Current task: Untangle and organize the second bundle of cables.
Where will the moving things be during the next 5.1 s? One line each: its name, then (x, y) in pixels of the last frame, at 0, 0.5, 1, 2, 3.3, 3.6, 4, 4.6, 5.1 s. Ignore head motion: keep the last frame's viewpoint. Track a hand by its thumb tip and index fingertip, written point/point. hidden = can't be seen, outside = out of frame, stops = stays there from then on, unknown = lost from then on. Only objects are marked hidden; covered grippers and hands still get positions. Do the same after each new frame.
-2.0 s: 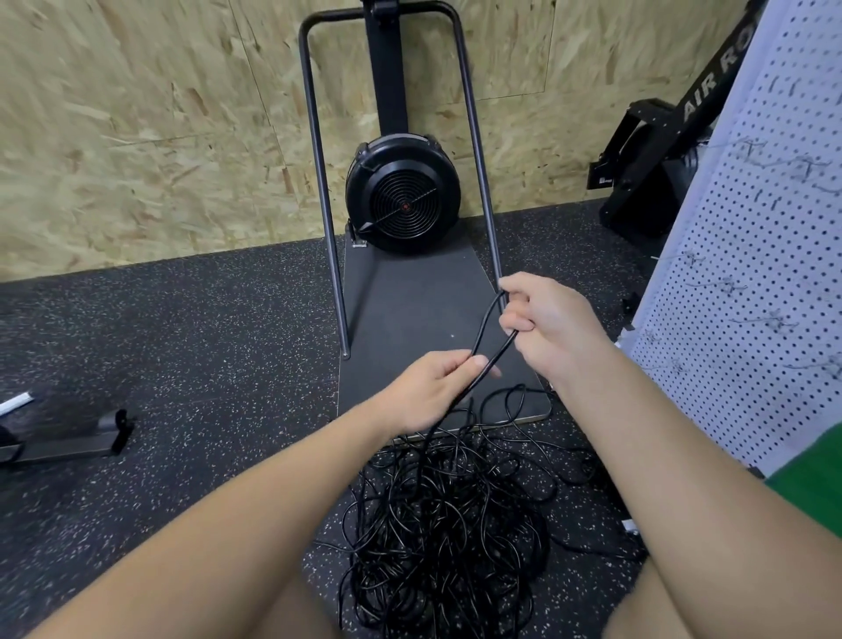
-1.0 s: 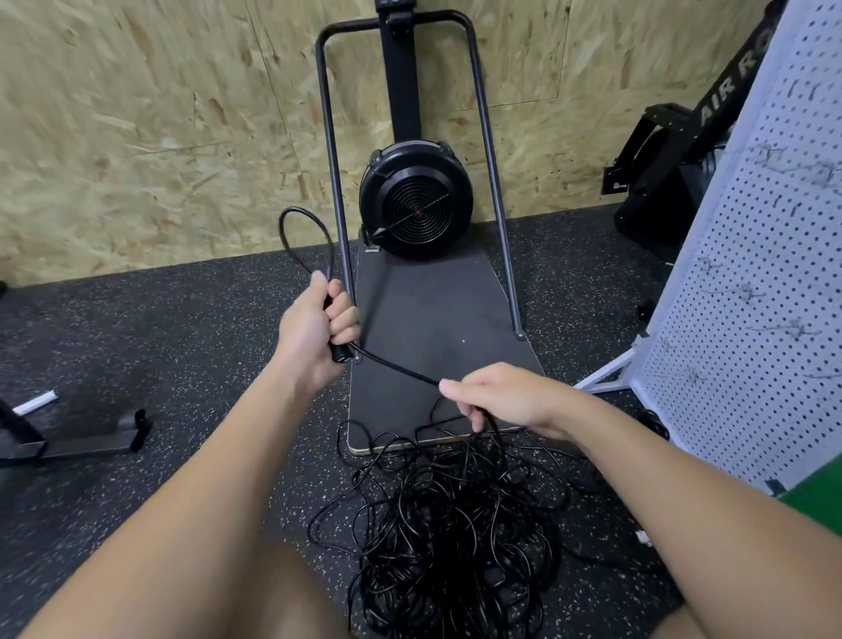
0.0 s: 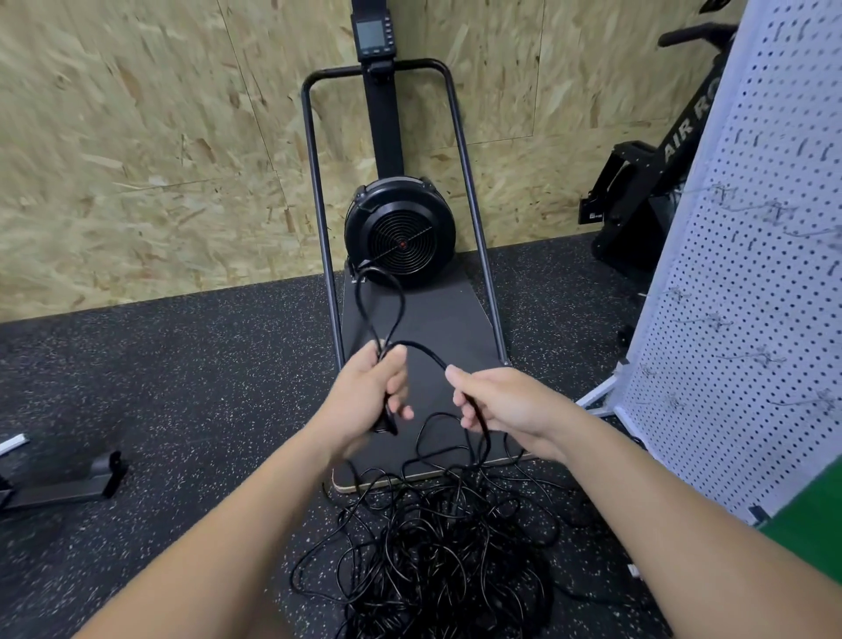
black power cable: (384, 349) (428, 368) (455, 396) (323, 313) (361, 345) (402, 379) (442, 392) (451, 404) (462, 402)
left hand: (405, 350)/(395, 364) (432, 378)/(451, 380) (488, 411)/(470, 437) (321, 268)/(340, 288) (389, 346)/(395, 326) (428, 387)/(440, 380) (476, 391)/(479, 401) (471, 393)/(476, 434) (481, 390)/(464, 443)
right hand: (446, 371)/(456, 406) (503, 315)/(520, 317) (470, 345)/(444, 332) (417, 438)/(425, 478) (466, 409)/(465, 421) (453, 355)/(442, 393) (473, 336)/(467, 377) (459, 360)/(467, 379) (492, 302)/(504, 344)

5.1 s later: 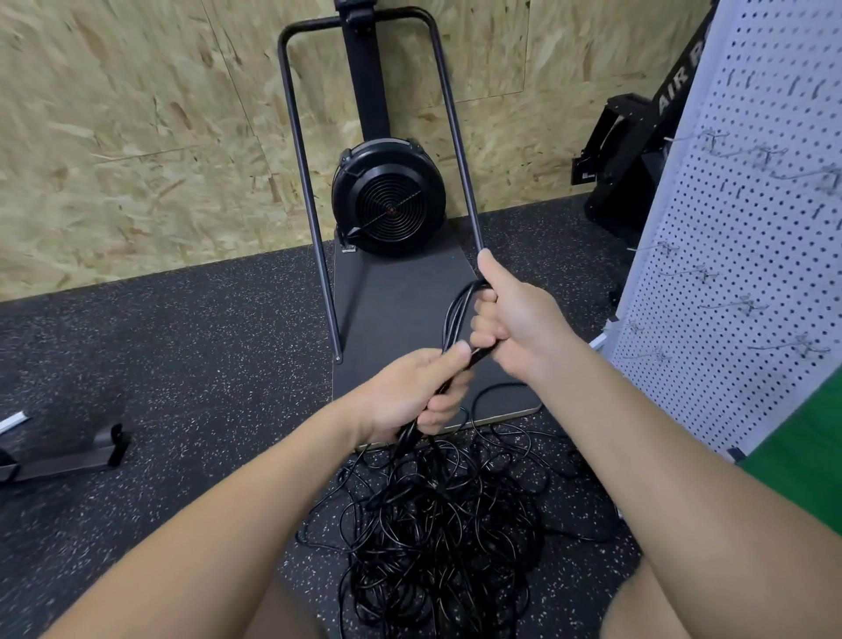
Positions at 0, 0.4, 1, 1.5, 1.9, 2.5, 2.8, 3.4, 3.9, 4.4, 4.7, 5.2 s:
black power cable: (450, 353) (422, 318) (316, 266) (387, 309) (412, 323) (389, 309) (456, 332) (405, 295) (298, 273) (413, 337) (388, 306) (401, 320)
left hand: (468, 340)/(453, 392) (424, 288)/(431, 331) (294, 238)/(321, 265) (403, 295)/(397, 338) (430, 301)/(422, 336) (431, 311)/(407, 324) (504, 359)/(473, 351) (420, 268)/(421, 315) (293, 237)/(311, 264) (436, 318)/(458, 352) (406, 285)/(398, 316) (448, 322)/(413, 331)
right hand: (478, 254)/(491, 296) (474, 260)/(443, 288) (436, 391)/(446, 396) (414, 374)/(422, 392) (420, 344)/(457, 332) (476, 290)/(466, 272) (479, 257)/(483, 252) (465, 280)/(441, 316) (431, 371)/(447, 427) (428, 321)/(453, 348) (443, 325)/(462, 358) (459, 289)/(452, 300)

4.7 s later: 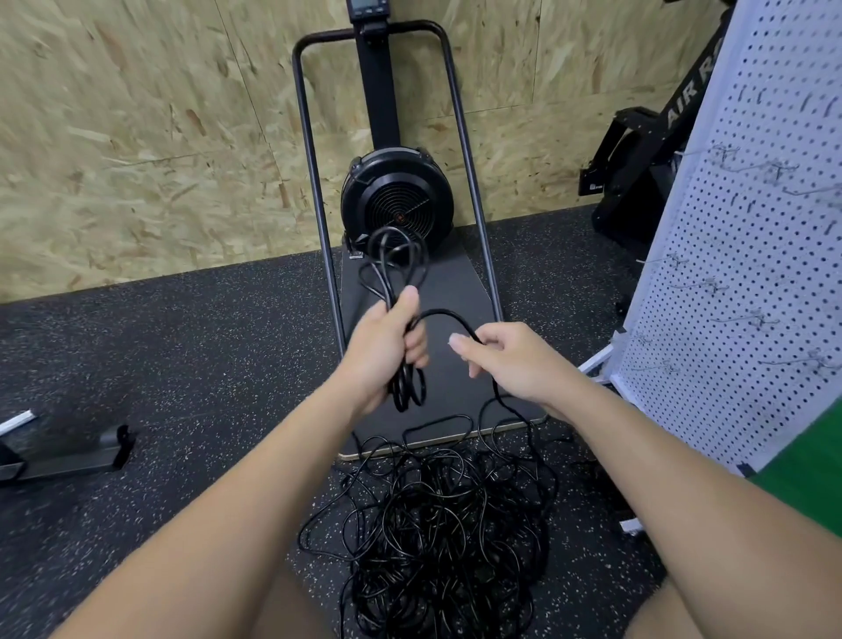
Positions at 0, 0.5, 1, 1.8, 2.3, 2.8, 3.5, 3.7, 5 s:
black power cable: (399, 314) (411, 327) (451, 344) (445, 351) (343, 290) (287, 287) (428, 343) (400, 320) (389, 305)
left hand: (417, 293)/(409, 323) (458, 330)/(423, 338) (510, 377)/(489, 326) (470, 352)/(446, 381) (354, 267)/(357, 298) (303, 264)/(303, 293) (473, 350)/(465, 359) (434, 316)/(435, 334) (416, 291)/(403, 319)
right hand: (453, 334)/(471, 367) (470, 298)/(463, 309) (488, 276)/(476, 276) (504, 280)/(500, 277) (444, 442)/(444, 439) (450, 365)/(477, 391) (439, 310)/(457, 344) (458, 304)/(444, 354) (447, 317)/(422, 346)

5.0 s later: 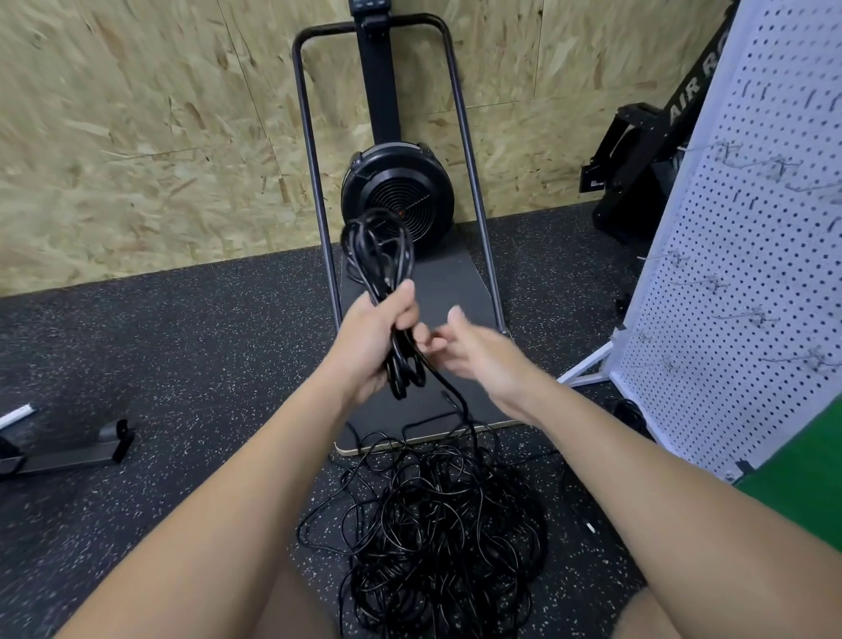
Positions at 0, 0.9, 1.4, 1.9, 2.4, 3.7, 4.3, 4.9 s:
black power cable: (389, 300) (304, 287) (406, 327) (385, 316) (348, 303) (304, 281) (386, 334) (418, 327)
left hand: (417, 286)/(404, 314) (329, 273)/(325, 298) (432, 319)/(432, 343) (425, 329)/(414, 318) (387, 312)/(381, 302) (320, 253)/(317, 275) (419, 329)/(412, 348) (448, 334)/(440, 345)
right hand: (448, 312)/(423, 341) (475, 316)/(470, 332) (424, 357)/(442, 375) (445, 330)/(474, 362) (458, 304)/(451, 317) (436, 377)/(437, 432) (442, 364)/(445, 367) (450, 314)/(457, 326)

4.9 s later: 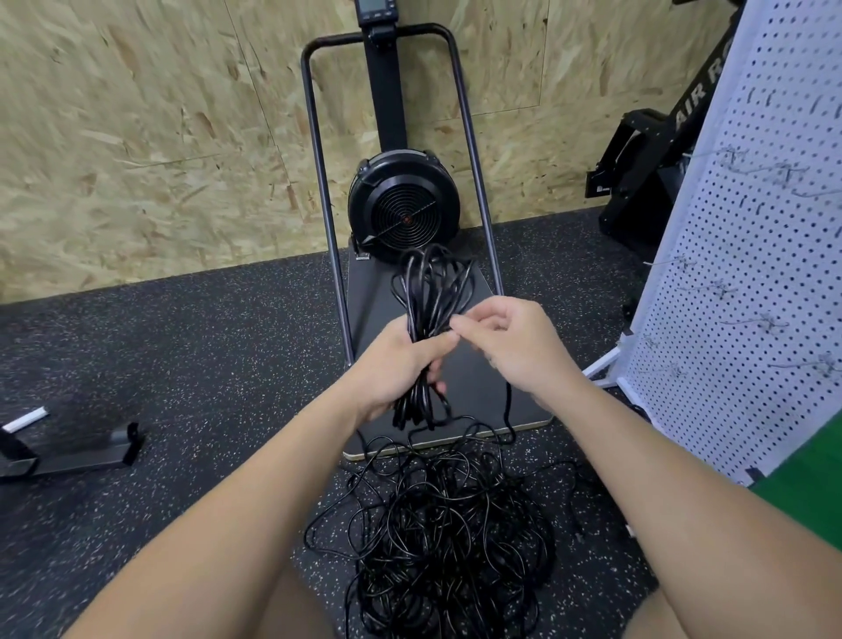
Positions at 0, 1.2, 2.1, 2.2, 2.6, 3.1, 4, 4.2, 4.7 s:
black power cable: (425, 332) (440, 345) (315, 290) (327, 301) (396, 342) (426, 341) (364, 314) (414, 329) (426, 331)
left hand: (454, 339)/(447, 350) (472, 352)/(472, 365) (332, 266)/(334, 277) (350, 281)/(343, 293) (429, 343)/(436, 355) (455, 365)/(466, 359) (398, 301)/(386, 320) (456, 334)/(443, 345) (451, 328)/(458, 342)
right hand: (456, 319)/(463, 331) (451, 312)/(470, 322) (441, 386)/(476, 424) (452, 376)/(486, 393) (452, 341)/(465, 367) (450, 344)/(455, 358) (444, 348)/(437, 346) (447, 310)/(438, 336) (474, 298)/(471, 305)

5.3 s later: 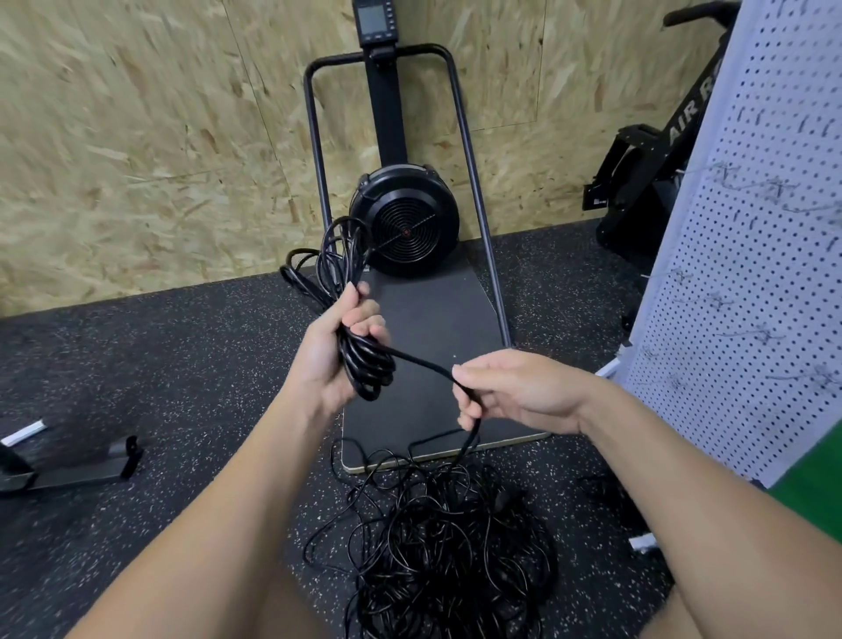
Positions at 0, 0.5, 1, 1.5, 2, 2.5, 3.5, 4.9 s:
black power cable: (347, 310) (398, 348) (421, 353) (396, 375) (449, 406) (463, 388) (398, 356) (420, 340)
left hand: (365, 293)/(373, 298) (434, 337)/(405, 358) (455, 342)/(441, 365) (407, 412)/(403, 401) (443, 431)/(432, 425) (454, 420)/(439, 422) (394, 370)/(379, 351) (458, 347)/(443, 348)
right hand: (451, 376)/(464, 408) (457, 364)/(482, 380) (444, 368)/(480, 371) (467, 359)/(467, 368) (460, 347)/(467, 345) (481, 348)/(480, 347) (425, 396)/(447, 414) (468, 356)/(464, 375)

